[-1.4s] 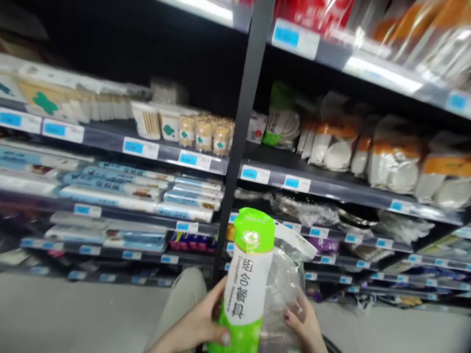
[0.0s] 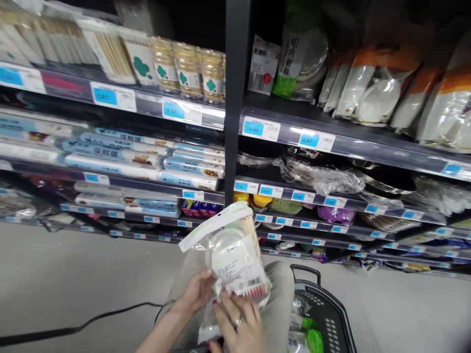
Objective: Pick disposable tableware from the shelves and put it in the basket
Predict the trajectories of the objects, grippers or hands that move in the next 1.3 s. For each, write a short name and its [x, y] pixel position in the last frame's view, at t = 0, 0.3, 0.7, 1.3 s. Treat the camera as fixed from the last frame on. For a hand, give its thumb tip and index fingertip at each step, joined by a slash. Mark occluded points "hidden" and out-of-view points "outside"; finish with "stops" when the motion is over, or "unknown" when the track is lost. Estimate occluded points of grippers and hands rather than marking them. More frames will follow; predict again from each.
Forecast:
green-and-clear disposable tableware pack: [232, 270] [231, 271] [241, 276] [306, 310]
left hand: [215, 271]/[229, 268] [213, 275]/[222, 280] [229, 279]/[235, 277] outside/[292, 327]
right hand: [206, 337]/[212, 305] [208, 344]/[209, 321] [227, 319]/[244, 297] [283, 351]/[304, 334]

